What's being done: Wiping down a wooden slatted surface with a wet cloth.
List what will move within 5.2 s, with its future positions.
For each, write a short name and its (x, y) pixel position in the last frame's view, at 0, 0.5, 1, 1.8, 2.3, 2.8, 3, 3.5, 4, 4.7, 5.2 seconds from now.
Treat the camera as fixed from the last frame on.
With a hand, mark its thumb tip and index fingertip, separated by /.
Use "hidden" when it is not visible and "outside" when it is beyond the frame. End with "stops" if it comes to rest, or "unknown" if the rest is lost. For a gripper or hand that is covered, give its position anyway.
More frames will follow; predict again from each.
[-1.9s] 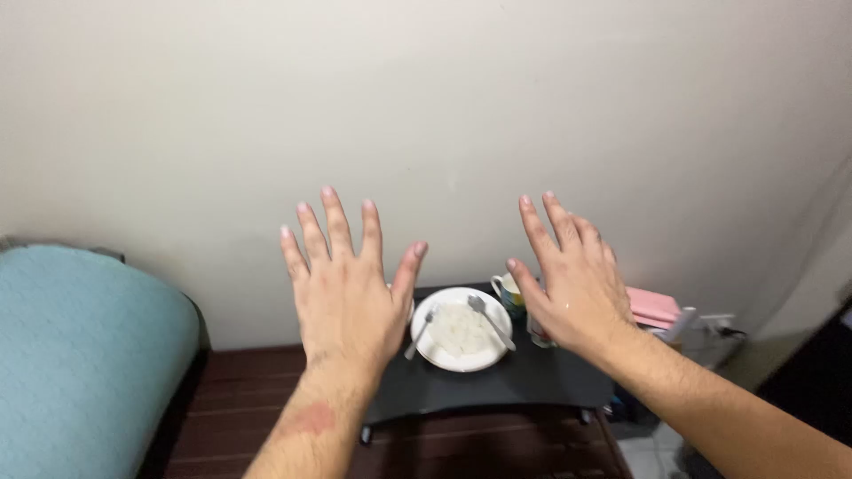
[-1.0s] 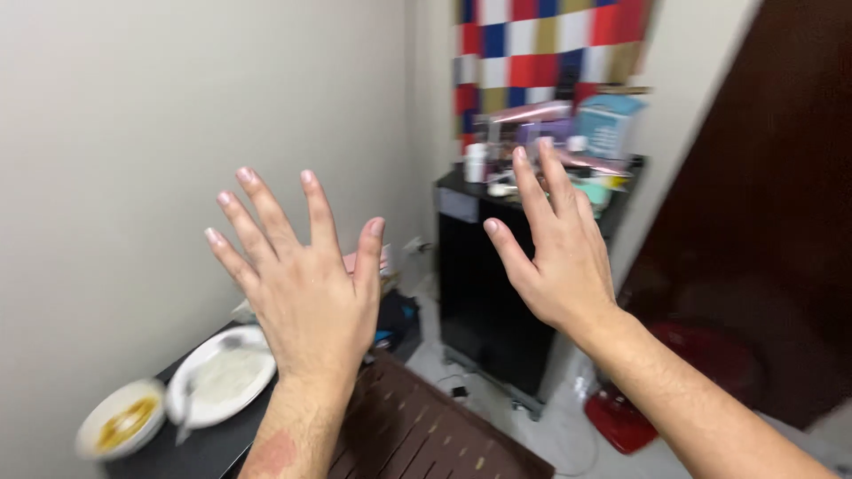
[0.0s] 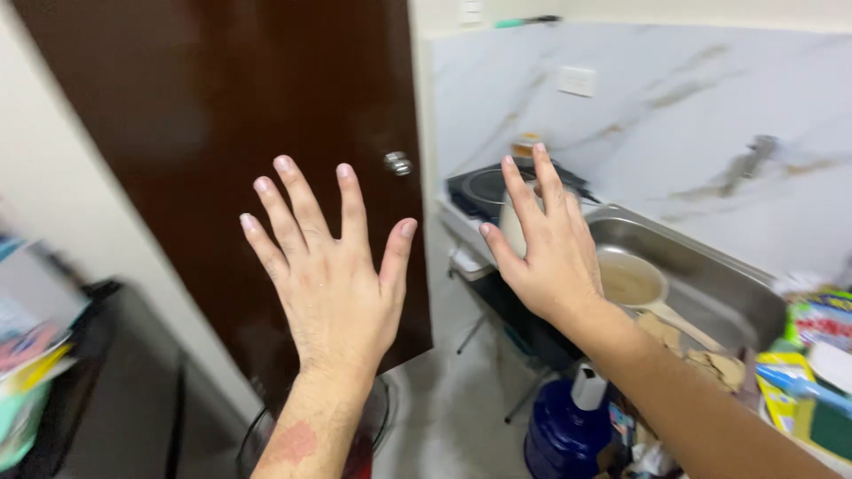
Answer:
tan cloth with white tag: (659, 333) (659, 333) (659, 333) (648, 350) (643, 348) (688, 295) (698, 274) (711, 283) (687, 309) (676, 299) (669, 294)
left hand: (407, 223)/(341, 167) (564, 179)/(538, 125) (664, 185)/(654, 139) (668, 179)/(668, 139) (672, 162)/(675, 125) (700, 148)/(702, 116) (698, 149)/(700, 121) (673, 158)/(679, 136) (662, 162)/(663, 141) (645, 155)/(640, 136) (651, 167)/(649, 150)
right hand: (485, 230)/(507, 159) (626, 250)/(643, 207) (659, 305)/(678, 286) (648, 351)/(661, 346) (632, 340)/(662, 347) (682, 276)/(683, 292) (694, 255)/(693, 270) (702, 273)/(701, 292) (694, 304)/(711, 310) (675, 290)/(689, 302) (668, 286)/(684, 299)

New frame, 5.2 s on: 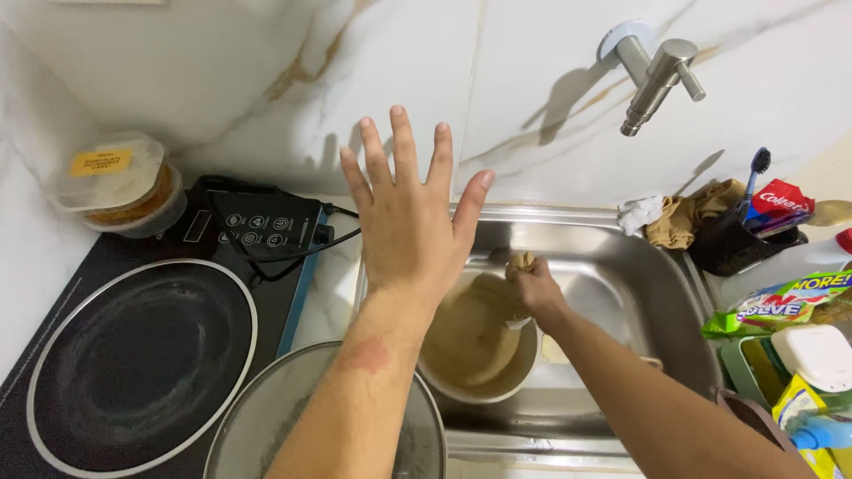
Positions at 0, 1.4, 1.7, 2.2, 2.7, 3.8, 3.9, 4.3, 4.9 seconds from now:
tan cloth with white tag: (519, 279) (493, 300) (493, 300) (494, 299) (541, 218) (550, 209) (555, 203) (568, 199) (581, 183)
steel faucet lever: (688, 77) (688, 77) (688, 77) (688, 77) (688, 77) (688, 77) (697, 85) (744, 76) (763, 59)
left hand: (487, 180)/(442, 128) (475, 177)/(429, 132) (472, 179)/(427, 134) (476, 180)/(433, 135) (517, 152)/(555, 61) (607, 129)/(706, 46) (625, 112)/(695, 54) (703, 100)/(668, 93) (569, 158)/(551, 143)
right hand: (510, 268)/(523, 264) (489, 300)/(492, 290) (490, 300)/(493, 289) (491, 295)/(490, 288) (536, 206)/(528, 193) (540, 166)/(529, 164) (547, 168)/(531, 166) (563, 142)/(544, 156) (570, 163)/(568, 176)

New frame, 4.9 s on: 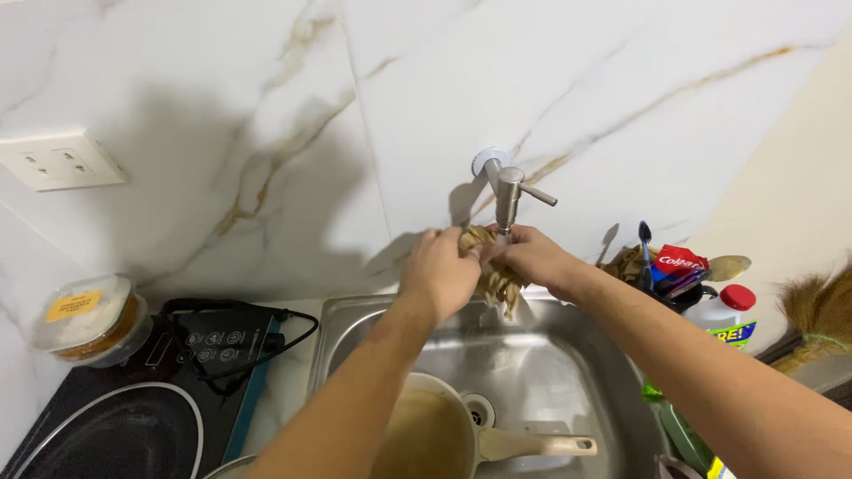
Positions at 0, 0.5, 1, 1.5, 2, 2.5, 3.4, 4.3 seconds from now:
tan cloth with white tag: (493, 270) (509, 292) (511, 305) (509, 326) (534, 323) (523, 308) (512, 313) (513, 312)
left hand: (473, 252)/(461, 238) (490, 200)/(470, 199) (537, 204)/(525, 198) (471, 243)/(450, 186) (500, 334)/(511, 254) (512, 317)/(508, 284) (495, 333)/(489, 313) (490, 310)/(487, 308)
right hand: (480, 254)/(484, 264) (496, 248)/(488, 252) (471, 265)/(474, 275) (495, 301)/(493, 312) (519, 301)/(507, 297) (519, 339)/(506, 317) (510, 330)/(502, 302) (515, 325)/(530, 330)

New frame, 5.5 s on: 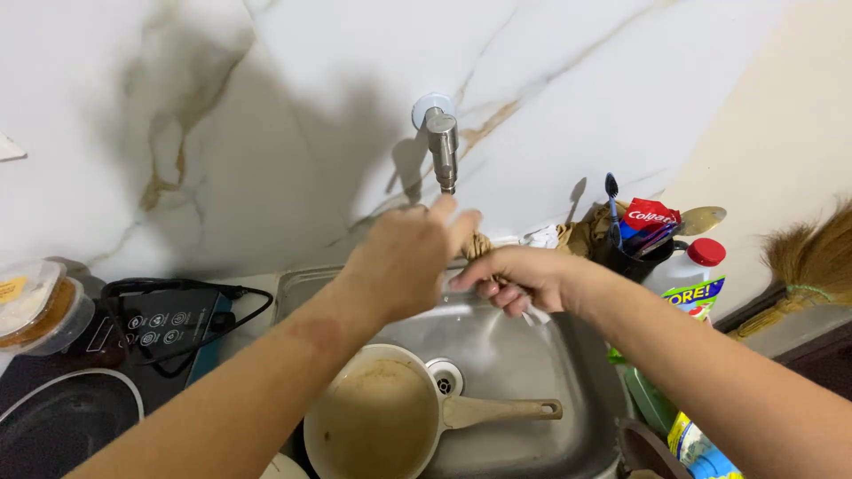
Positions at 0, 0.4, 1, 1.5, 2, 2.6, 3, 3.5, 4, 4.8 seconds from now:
tan cloth with white tag: (478, 255) (481, 263) (473, 274) (463, 275) (468, 268) (460, 275) (456, 298) (452, 293) (492, 290) (460, 289)
left hand: (440, 270)/(468, 217) (466, 263)/(468, 245) (460, 281)/(451, 279) (439, 312)/(447, 300) (441, 278)/(440, 263) (436, 283)/(440, 277) (435, 301)/(432, 300) (439, 305)/(432, 297) (456, 273)/(467, 256) (456, 312)/(444, 292)
right hand: (461, 290)/(477, 287) (455, 315)/(498, 285) (466, 282)/(482, 277) (446, 293)/(467, 261) (472, 290)/(455, 256) (440, 314)/(434, 224) (458, 319)/(451, 267) (443, 304)/(453, 271) (472, 315)/(490, 297) (457, 295)/(455, 260)

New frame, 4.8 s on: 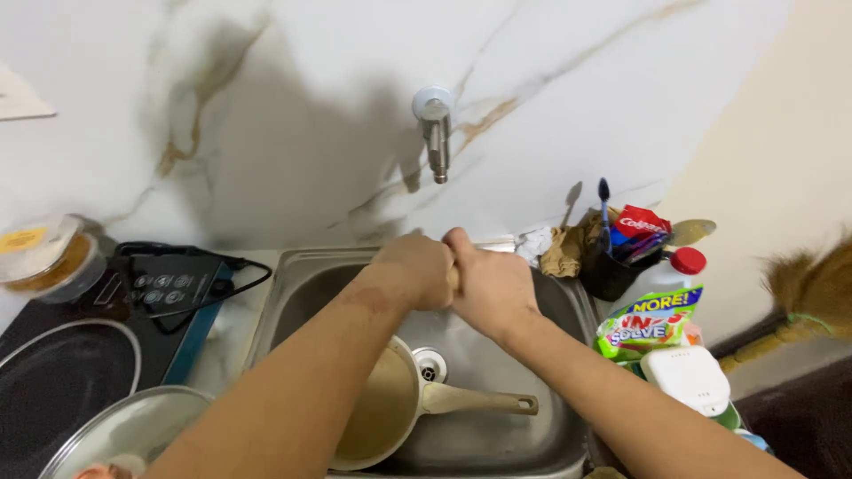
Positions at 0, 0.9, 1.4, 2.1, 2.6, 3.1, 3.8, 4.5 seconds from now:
tan cloth with white tag: (453, 277) (252, 355) outside hidden hidden hidden hidden hidden
left hand: (447, 298)/(438, 279) (230, 350)/(192, 325) outside unknown
right hand: (448, 281)/(450, 248) (276, 392)/(266, 338) outside unknown

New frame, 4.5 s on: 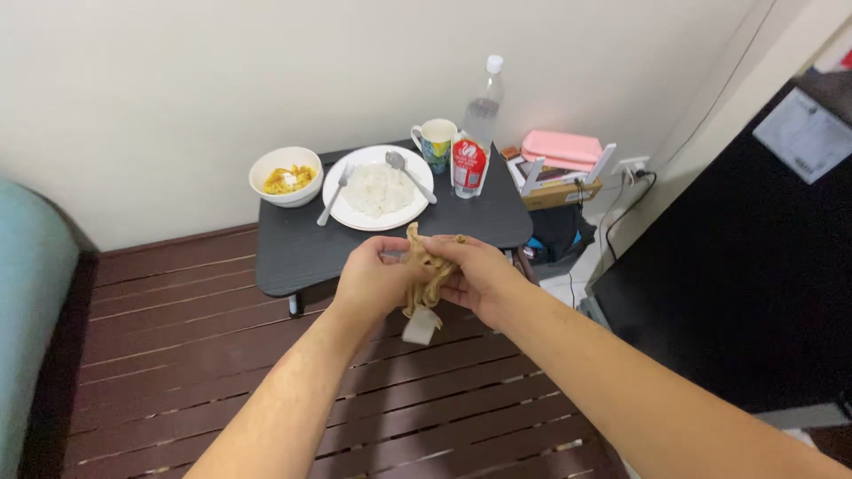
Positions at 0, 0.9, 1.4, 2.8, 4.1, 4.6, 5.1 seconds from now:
tan cloth with white tag: (425, 277) (416, 324) (424, 317) (377, 312) (428, 293) (417, 298) (498, 279)
left hand: (429, 268)/(411, 250) (409, 317)/(395, 316) (365, 325)/(353, 322) (370, 353)/(339, 314) stops
right hand: (433, 241)/(433, 242) (443, 323)/(428, 301) (445, 302)/(452, 285) (360, 326)/(361, 305) (427, 305)/(424, 282) (433, 315)/(406, 292) (513, 295)/(494, 271)

